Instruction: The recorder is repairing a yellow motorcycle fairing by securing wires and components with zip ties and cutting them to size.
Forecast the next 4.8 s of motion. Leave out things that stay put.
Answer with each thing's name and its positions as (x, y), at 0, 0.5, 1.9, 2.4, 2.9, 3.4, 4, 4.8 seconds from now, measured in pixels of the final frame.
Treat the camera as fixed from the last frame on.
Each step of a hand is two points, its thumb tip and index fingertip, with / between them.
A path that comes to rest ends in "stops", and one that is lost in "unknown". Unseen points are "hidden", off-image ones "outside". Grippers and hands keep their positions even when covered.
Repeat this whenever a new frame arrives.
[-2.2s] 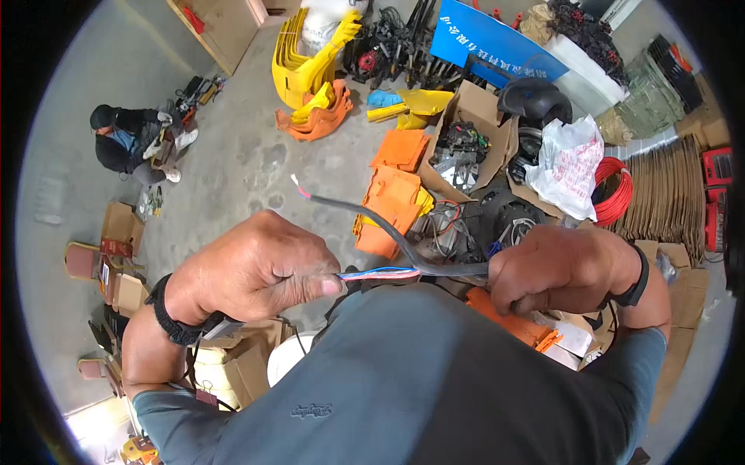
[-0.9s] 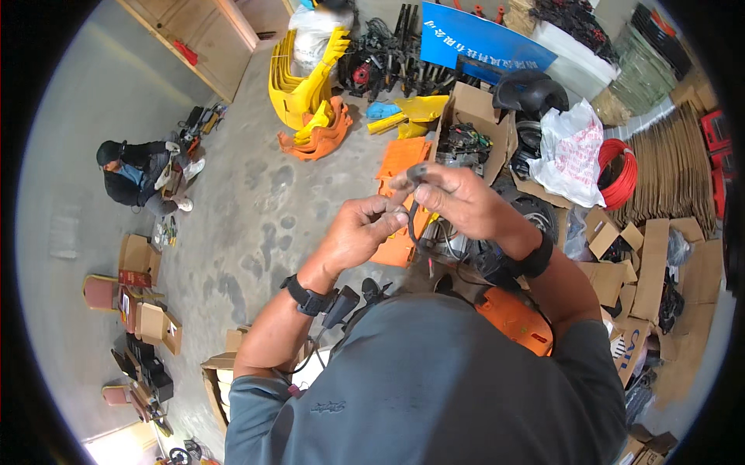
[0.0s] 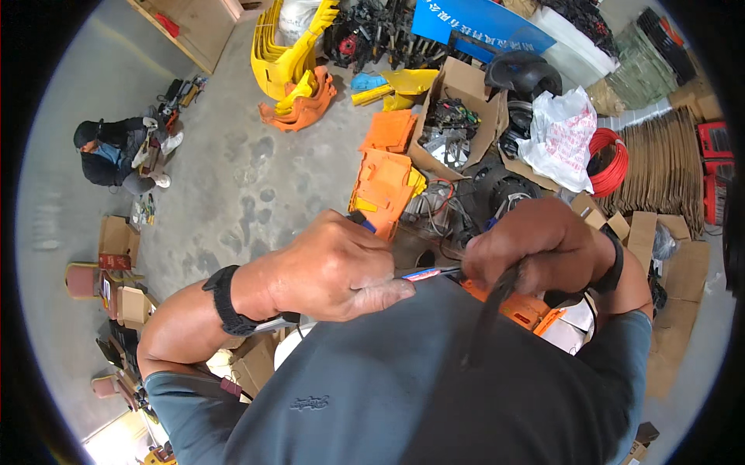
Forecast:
black cable sheath: (498, 293) (569, 233) (406, 116) (506, 154) (548, 141) (511, 78) (413, 84) hidden
blue connector with wires: (363, 224) (353, 232) (357, 192) (401, 261) (390, 266) (352, 196) (374, 203) (176, 207)
left hand: (406, 293)/(357, 284) (387, 289)/(338, 282) (401, 230)/(366, 239) (398, 279)/(347, 279) (387, 286)/(337, 286) (386, 234)/(365, 238) (352, 178)/(382, 223) (118, 155)/(133, 184)
right hand: (514, 291)/(495, 284) (576, 232)/(548, 241) (424, 168)/(410, 201) (519, 198)/(488, 234) (564, 171)/(538, 211) (527, 89)/(491, 120) (433, 100)/(421, 137) (653, 141)/(635, 140)

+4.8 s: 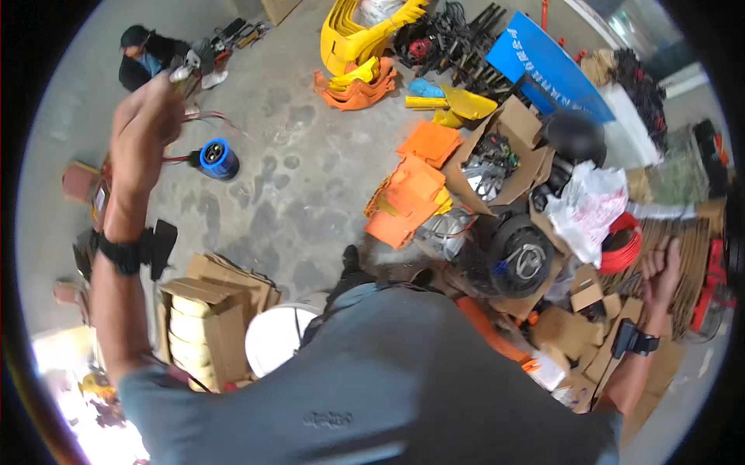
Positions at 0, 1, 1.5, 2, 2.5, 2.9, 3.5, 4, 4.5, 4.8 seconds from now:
blue connector with wires: (214, 159) (293, 203) (349, 217) (384, 207) (406, 222) (369, 225) (404, 254) (433, 245) (429, 226) (420, 209)
blue-handled scissors: (503, 265) (503, 265) (503, 265) (503, 265) (503, 265) (503, 265) (493, 253) (501, 259) (491, 188) (481, 164)
left hand: (163, 78)/(171, 117) (248, 185)/(266, 186) (324, 189)/(336, 187) (359, 162)/(377, 170) (409, 208)/(415, 198) (381, 196)/(384, 198) (406, 238)/(406, 233) (431, 229)/(436, 221) (439, 211)/(442, 204) (434, 216)/(435, 197)
right hand: (676, 236)/(662, 230) (456, 246)/(454, 240) (365, 184)/(359, 201) (436, 151)/(429, 155) (509, 121)/(499, 123) (540, 246)/(539, 249) (485, 263)/(488, 263) (496, 263)/(497, 258) (477, 207)/(484, 188) (461, 183)/(474, 161)

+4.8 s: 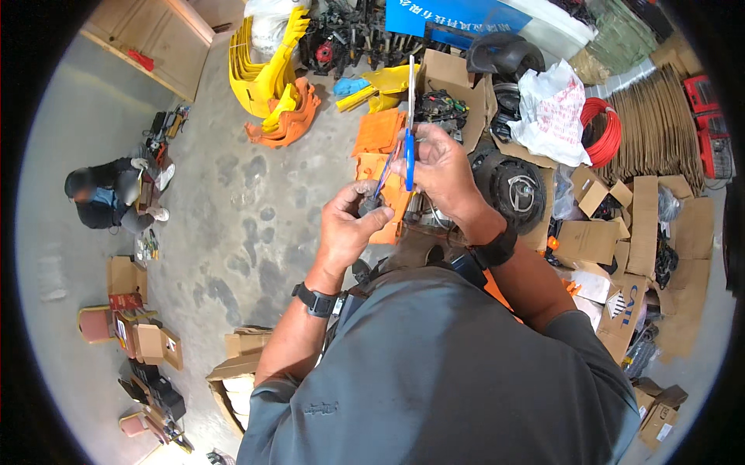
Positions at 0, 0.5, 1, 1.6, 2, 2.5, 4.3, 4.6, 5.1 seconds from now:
blue connector with wires: (370, 207) (358, 234) (350, 225) (320, 231) (335, 235) (349, 242) (370, 253) stops
blue-handled scissors: (410, 137) (402, 149) (398, 155) (412, 197) (387, 218) (380, 212) (391, 221) stops
left hand: (387, 207)/(380, 189) (359, 201)/(365, 190) (343, 193)/(346, 190) (306, 198)/(313, 200) (319, 198)/(329, 200) (336, 198)/(345, 203) (366, 206)/(379, 193) (371, 208)/(389, 198) (367, 209)/(383, 200)
right hand: (394, 165)/(399, 138) (389, 176)/(394, 151) (389, 180)/(385, 158) (416, 228)/(416, 200) (402, 245)/(398, 216) (400, 230)/(390, 202) (402, 238)/(389, 203) (408, 240)/(394, 206) (407, 232)/(407, 213)

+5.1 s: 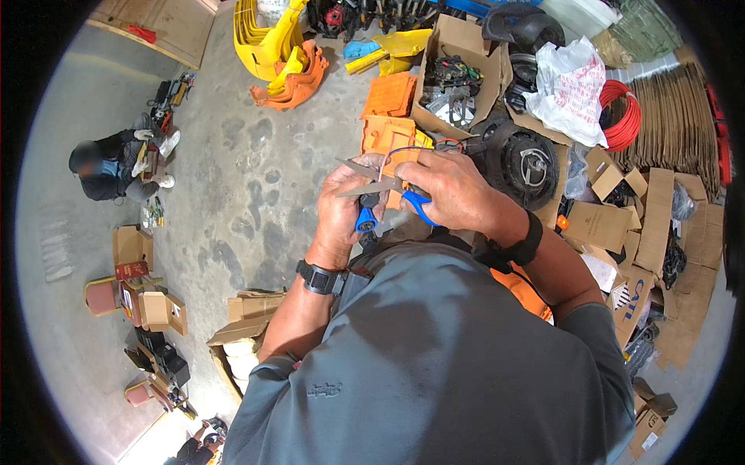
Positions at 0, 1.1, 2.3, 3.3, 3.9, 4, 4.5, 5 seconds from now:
blue connector with wires: (365, 217) (337, 207) (347, 196) (350, 189) (378, 193) (378, 197) (388, 207) (390, 209)
blue-handled scissors: (395, 185) (444, 137) (436, 189) (510, 214) (525, 202) (526, 198) (518, 193) (517, 174)
left hand: (364, 170)/(382, 161) (336, 177)/(360, 157) (355, 167)/(350, 152) (349, 154)/(353, 160) (382, 155)/(383, 148) (381, 160)/(383, 153) (392, 171)/(392, 165) (395, 173)/(393, 166)
right hand: (406, 195)/(406, 176) (428, 173)/(427, 143) (431, 222)/(424, 189) (496, 224)/(505, 221) (510, 211)/(515, 216) (510, 208)/(514, 213) (500, 205)/(505, 210) (501, 191)/(502, 193)

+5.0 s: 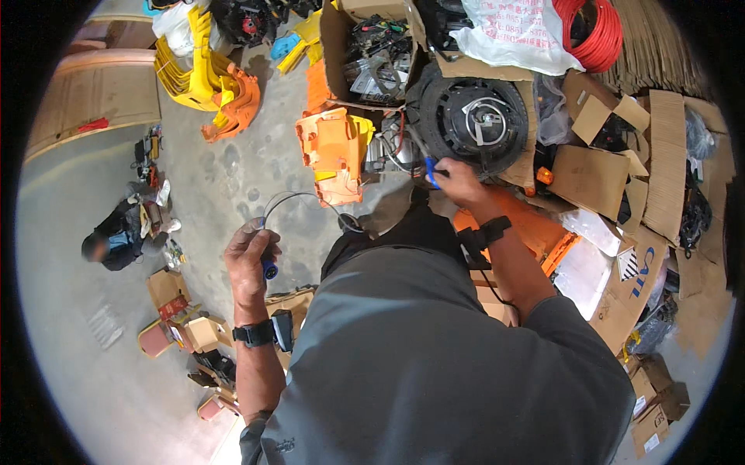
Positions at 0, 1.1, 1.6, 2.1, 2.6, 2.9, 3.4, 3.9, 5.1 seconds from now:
blue connector with wires: (269, 267) (282, 293) (290, 297) (278, 288) (264, 295) (265, 267) (221, 241) (221, 262) (225, 250)
blue-handled scissors: (426, 160) (459, 150) stops
red and pink wire piece: hidden hidden hidden (346, 175) (343, 171) (278, 203) (230, 236) (225, 248) (227, 225)
left hand: (264, 233)/(264, 223) (282, 267)/(283, 258) (288, 272)/(288, 265) (277, 275)/(278, 269) (264, 283)/(263, 275) (265, 259)/(260, 244) (228, 228)/(221, 224) (203, 237)/(214, 233) (207, 224)/(215, 228)
right hand: (428, 176)/(435, 174) (459, 163)/(464, 153) (456, 165)/(459, 160) (360, 199)/(359, 191) (348, 185)/(350, 183) (298, 209)/(295, 210) (271, 234)/(264, 234) (261, 234)/(262, 230) (252, 223)/(250, 222)

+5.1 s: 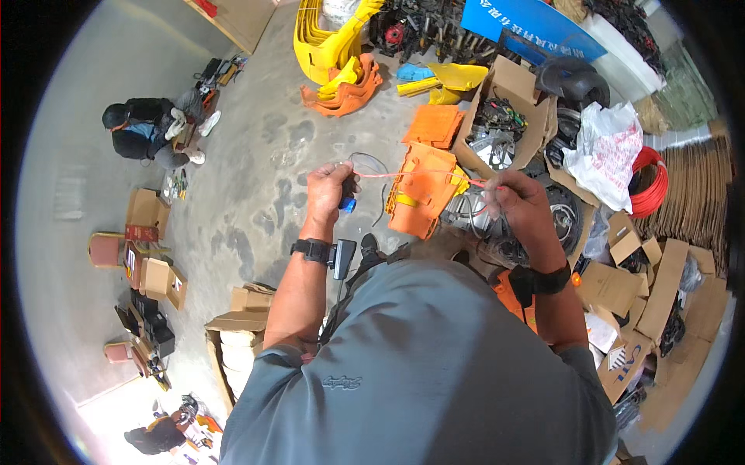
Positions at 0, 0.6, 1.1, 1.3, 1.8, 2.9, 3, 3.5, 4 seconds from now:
blue connector with wires: (347, 201) (320, 210) (372, 210) (384, 220) (401, 218) (380, 188) (377, 190) (418, 208) (410, 203)
red and pink wire piece: (436, 177) (454, 197) (446, 214) (417, 189) (421, 208) (465, 203) (459, 195) (426, 218) (431, 209)
left hand: (348, 163)/(352, 173) (318, 175)/(321, 183) (372, 183)/(381, 155) (392, 197)/(401, 166) (407, 200)/(410, 200) (383, 198)/(385, 201) (389, 197)/(389, 199) (422, 217)/(422, 213) (416, 212)/(414, 207)
right hand: (496, 192)/(486, 189) (517, 185)/(511, 192) (450, 197)/(449, 186) (426, 197)/(425, 187) (427, 195)/(428, 195) (473, 187)/(470, 196) (463, 185)/(459, 196) (440, 185)/(445, 200) (457, 173)/(457, 187)

